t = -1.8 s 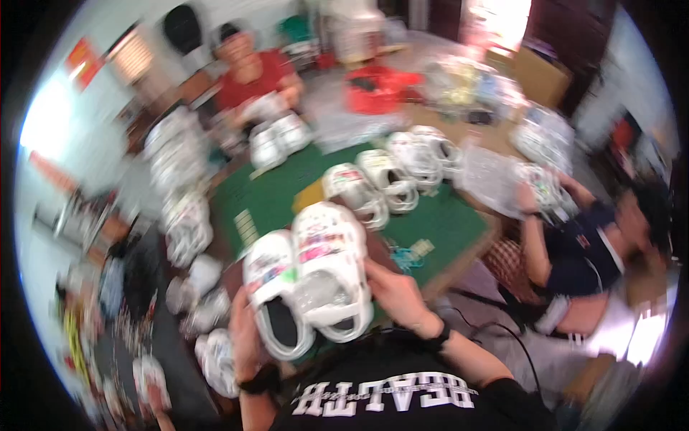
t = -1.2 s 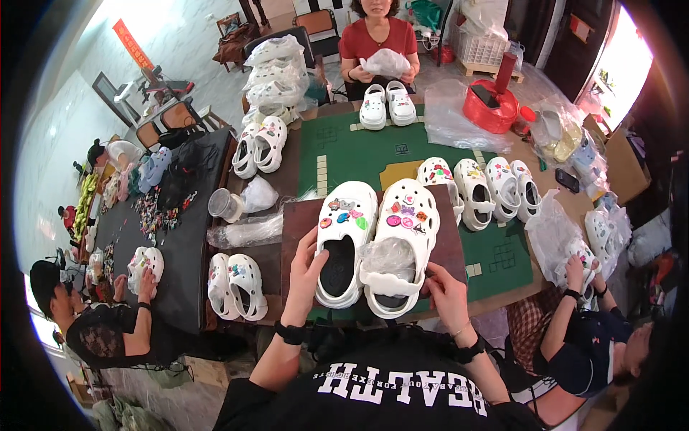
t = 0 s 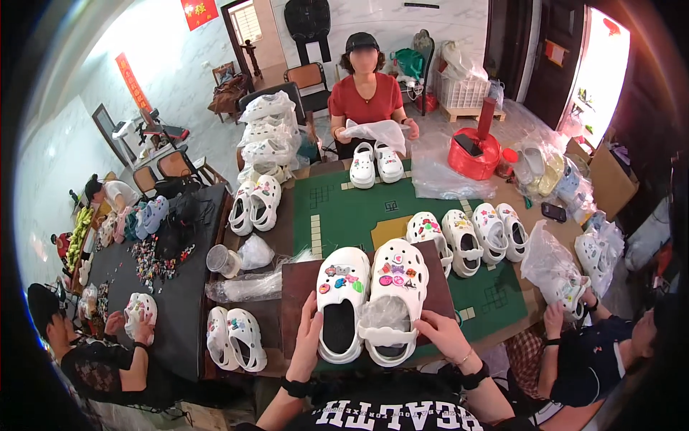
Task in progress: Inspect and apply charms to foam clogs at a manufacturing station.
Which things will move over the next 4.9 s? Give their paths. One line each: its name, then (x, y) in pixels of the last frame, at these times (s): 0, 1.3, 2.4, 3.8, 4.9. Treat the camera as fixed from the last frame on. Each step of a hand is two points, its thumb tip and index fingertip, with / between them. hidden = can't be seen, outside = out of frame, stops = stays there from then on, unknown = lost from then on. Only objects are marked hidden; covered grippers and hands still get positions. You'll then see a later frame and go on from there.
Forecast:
white clog with green charm: (341, 302) (340, 287) (346, 285) (342, 241) (334, 287)
white clog with pink round charms: (394, 302) (414, 274) (420, 264) (406, 227) (433, 273)
left hand: (321, 313)/(318, 294) (330, 327)/(315, 283) (330, 328)/(316, 276) (339, 283)/(325, 247) (305, 320)/(295, 305)
right hand: (419, 321)/(416, 317) (419, 329)/(426, 292) (422, 318)/(428, 276) (420, 281)/(425, 240) (463, 293)/(452, 292)

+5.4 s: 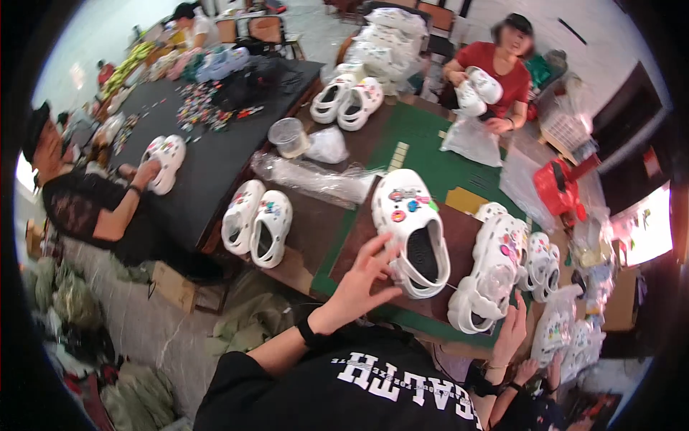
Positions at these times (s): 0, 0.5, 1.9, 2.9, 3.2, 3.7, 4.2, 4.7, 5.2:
white clog with green charm: (410, 232) (420, 170) (394, 155) stops
white clog with pink round charms: (489, 274) (483, 222) (437, 193) stops
white clog with red and pink charms: hidden hidden (247, 182) (304, 200) (305, 199) (263, 191) (400, 219) (397, 230) (397, 230)
white clog with yellow letter charms: hidden hidden hidden (331, 230) (334, 227) (311, 214) (450, 268) (462, 271) (466, 275)
left hand: (400, 287)/(404, 251) (427, 209)/(428, 188) (328, 282)/(327, 273) (306, 239)/(299, 224) (313, 223)/(309, 217) (259, 224)/(260, 218) (385, 262)/(383, 243) (425, 323)/(434, 290) (421, 314)/(427, 301)
right hand: (514, 310)/(519, 295) (500, 244)/(515, 237) (445, 286)/(446, 286) (451, 289)/(449, 286) (458, 288)/(455, 287) (456, 286)/(453, 284) (479, 288)/(472, 281) (491, 265)/(488, 257) (469, 299)/(465, 294)

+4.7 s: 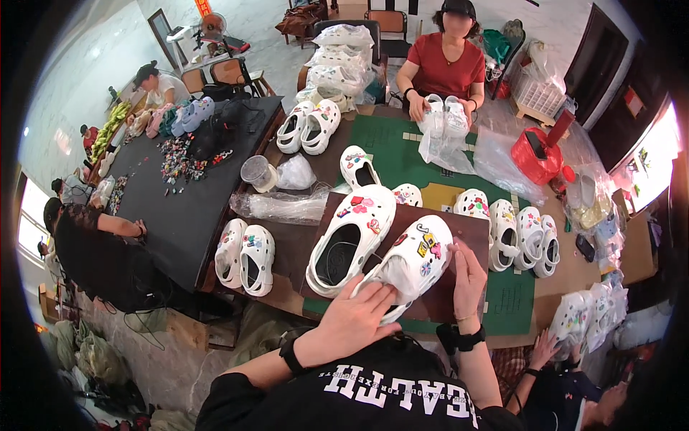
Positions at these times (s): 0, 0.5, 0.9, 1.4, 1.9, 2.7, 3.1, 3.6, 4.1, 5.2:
left hand: (395, 324)/(395, 291) (383, 315)/(384, 302) (377, 332)/(378, 322) (356, 322)/(357, 313) (368, 318)/(373, 298) (298, 305)/(300, 304) (273, 302)/(275, 309) (335, 267)/(334, 260) (339, 257)/(331, 233) (346, 264)/(345, 257)
right hand: (459, 255)/(455, 246) (436, 294)/(431, 289) (388, 337)/(379, 332) (387, 324)/(384, 320) (412, 300)/(406, 294) (421, 267)/(414, 257) (339, 291)/(334, 280) (346, 260)/(346, 258) (345, 259)/(342, 259) (380, 283)/(375, 270)

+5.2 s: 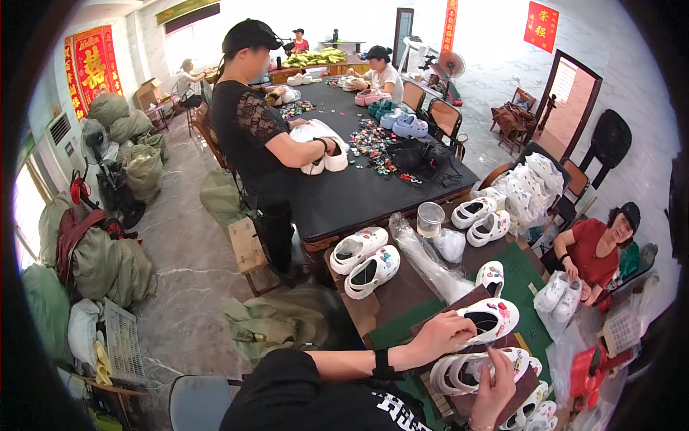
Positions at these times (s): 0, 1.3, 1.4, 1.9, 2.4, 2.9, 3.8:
white clog with red and pink charms: (482, 321) (473, 322) (473, 322) (473, 322) (473, 322) (480, 320) (508, 418)
white clog with yellow letter charms: (479, 370) (479, 370) (479, 370) (479, 370) (479, 370) (496, 366) (553, 411)
left hand: (469, 337)/(472, 332) (478, 378)/(484, 371) (474, 379)/(483, 373) (457, 370)/(464, 364) (452, 370)/(459, 366) (415, 263)/(406, 268) (430, 270)/(433, 270)
right hand: (490, 364)/(493, 354) (492, 379)/(496, 375) (491, 380)/(495, 377) (466, 383)/(470, 374) (466, 386)/(471, 381) (444, 368)/(468, 348) outside/(537, 430)

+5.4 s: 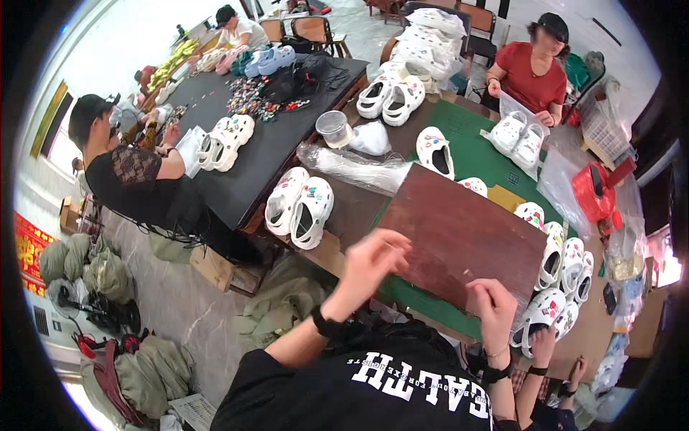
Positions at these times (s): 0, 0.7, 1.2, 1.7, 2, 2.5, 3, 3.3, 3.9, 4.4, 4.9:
white clog with flower charms: (285, 199) (288, 202) (273, 205) (400, 221) (422, 236) (439, 245) (443, 239) (446, 241) (433, 208) (437, 210) (431, 234)
white clog with teal and blue charms: (312, 212) (317, 217) (313, 207) (329, 206) (357, 211) (378, 220) (384, 217) (388, 218) (450, 254) (481, 264) (481, 264)
thin clear plastic tie: (468, 275) (472, 268) (472, 264) (461, 261) (471, 262) (473, 265) (472, 262) hidden hidden hidden (469, 289)
left hand: (399, 251)/(405, 245) (300, 220)/(287, 215) (277, 222)/(285, 213) (337, 245)/(354, 237) (359, 246)/(377, 241) (355, 242)/(373, 236) (363, 233)/(381, 228) (366, 238)/(385, 231) (420, 249)/(417, 239) (444, 260)/(432, 250) (420, 262)/(420, 257)
right hand: (478, 288)/(473, 286) (480, 277)/(479, 275) (477, 275)/(477, 273) (468, 277)/(468, 273) (476, 277)/(475, 273) stops

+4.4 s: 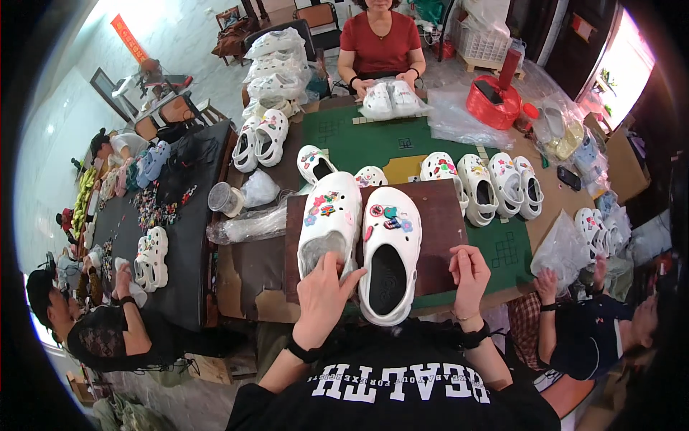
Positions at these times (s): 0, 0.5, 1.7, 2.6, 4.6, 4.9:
white clog with green charm: (317, 164) (317, 164) (319, 170) (334, 172) stops
white clog with flower charms: (328, 228) (331, 254) (330, 251) stops
thin clear plastic tie: hidden (390, 284) (400, 301) (373, 275) hidden hidden
left hand: (355, 270)/(338, 269) (329, 287)/(325, 284) (320, 194)/(321, 188) (303, 329)/(314, 325) (364, 313)/(366, 301) (333, 340)/(335, 331)
right hand: (461, 252)/(452, 252) (419, 284)/(415, 281) (420, 296)/(419, 289) (400, 290)/(397, 285) (379, 300)/(384, 294) (364, 289)/(365, 281)

